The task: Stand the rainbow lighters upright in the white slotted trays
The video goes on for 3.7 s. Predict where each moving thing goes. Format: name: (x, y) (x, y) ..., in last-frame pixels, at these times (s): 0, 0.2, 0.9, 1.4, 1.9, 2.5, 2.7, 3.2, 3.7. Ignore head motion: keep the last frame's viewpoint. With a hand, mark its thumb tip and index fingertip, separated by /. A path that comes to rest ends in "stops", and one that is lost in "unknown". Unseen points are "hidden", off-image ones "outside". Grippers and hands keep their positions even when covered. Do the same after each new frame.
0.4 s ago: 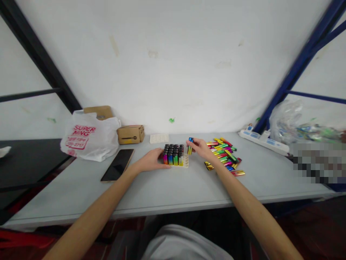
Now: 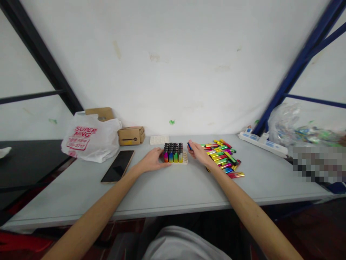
right hand: (189, 140)/(190, 151) (191, 139)/(194, 151) (191, 137)/(187, 145) (188, 142)/(188, 143) (190, 138)/(189, 144) (189, 144)/(192, 149) (188, 144)/(192, 150) (188, 142)/(187, 142) (184, 147)/(184, 146)

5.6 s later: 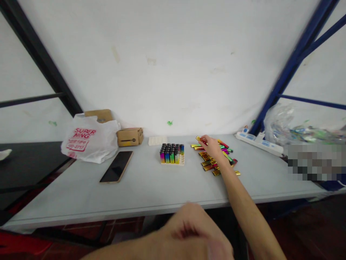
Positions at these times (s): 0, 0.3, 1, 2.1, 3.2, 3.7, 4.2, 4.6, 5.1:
red-gold rainbow lighter: (200, 139) (199, 140) (194, 142) (193, 146) (184, 150) stops
right hand: (199, 142)/(199, 141) (197, 141)/(197, 141) (193, 136)/(192, 146) (192, 141)/(194, 150) (183, 146)/(186, 148) (181, 151)/(184, 152) (200, 146)/(199, 142) (196, 149)/(196, 149) (198, 139)/(196, 141)

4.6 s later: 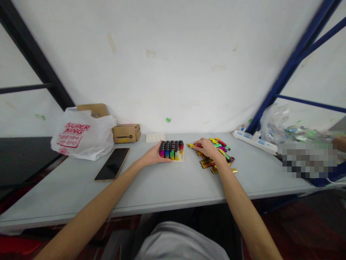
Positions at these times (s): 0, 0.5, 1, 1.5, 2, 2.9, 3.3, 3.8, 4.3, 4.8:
red-gold rainbow lighter: (198, 145) (201, 141) (191, 145) (192, 141) (192, 144) (191, 142) (189, 140) (188, 141) (189, 146) (183, 150)
right hand: (194, 147)/(194, 147) (197, 137)/(194, 139) (186, 142)/(195, 148) (187, 137)/(189, 146) (191, 137)/(193, 146) (190, 133)/(186, 143) (186, 138)/(186, 140) (184, 139)/(184, 140) (186, 141)/(186, 141) (181, 149)/(183, 148)

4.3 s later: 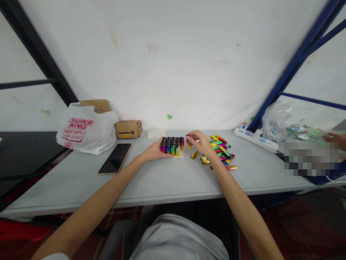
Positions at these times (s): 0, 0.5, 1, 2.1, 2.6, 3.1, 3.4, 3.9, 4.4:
red-gold rainbow lighter: (189, 142) (183, 146) stops
blue-gold rainbow lighter: hidden hidden (207, 137) (194, 135) (192, 138) (198, 135) (198, 138) (195, 138) (195, 139)
right hand: (187, 137)/(186, 137) (181, 145)/(183, 144) (203, 135)/(203, 136) (193, 134)/(193, 133) (188, 135)/(189, 140) (193, 131)/(196, 141) (191, 135)/(197, 143) (189, 136)/(195, 143) (189, 136)/(193, 143)

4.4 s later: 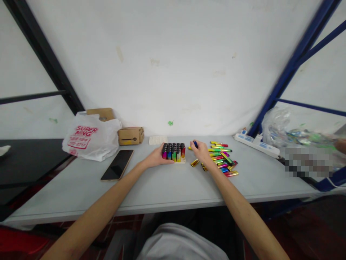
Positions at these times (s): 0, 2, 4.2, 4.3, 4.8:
blue-gold rainbow lighter: (196, 144) (183, 153) stops
silver-gold rainbow lighter: hidden (211, 145) hidden (201, 142) (196, 141)
right hand: (190, 142)/(194, 148) (211, 145)/(212, 145) unknown

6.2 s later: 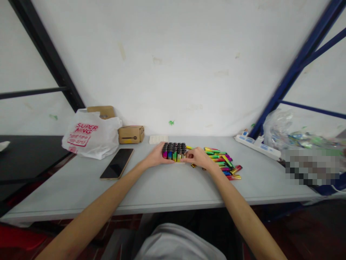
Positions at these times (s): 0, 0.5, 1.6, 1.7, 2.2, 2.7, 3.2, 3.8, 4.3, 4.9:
white slotted tray of rainbow lighters: (174, 153) (173, 148) (182, 133) stops
empty white slotted tray: (158, 139) (158, 139) (158, 139) (158, 139) (161, 138) (181, 152) (180, 152) (181, 153) (183, 154) (184, 154)
silver-gold rainbow lighter: (180, 156) (177, 150) (186, 134) stops
silver-gold rainbow lighter: (184, 156) (182, 151) (189, 134) stops
green rainbow lighter: hidden hidden hidden hidden (199, 152) (197, 150) (201, 144) (200, 142) (201, 143) (198, 145)
left hand: (174, 162)/(170, 147) (172, 156)/(166, 138) (184, 138)/(175, 124) (184, 138)/(175, 124) (162, 146)/(158, 141) (173, 157)/(176, 152) (171, 158)/(170, 149) (174, 158)/(175, 149) (175, 159)/(175, 154) (178, 161)/(176, 149)
right hand: (181, 158)/(188, 161) (189, 152)/(186, 149) (192, 153)/(191, 153) (192, 153)/(191, 152) (196, 153)/(194, 153) (196, 150)/(196, 150) (197, 143)/(196, 144) (196, 139)/(196, 144) (196, 139)/(200, 148) (193, 144)/(197, 150)

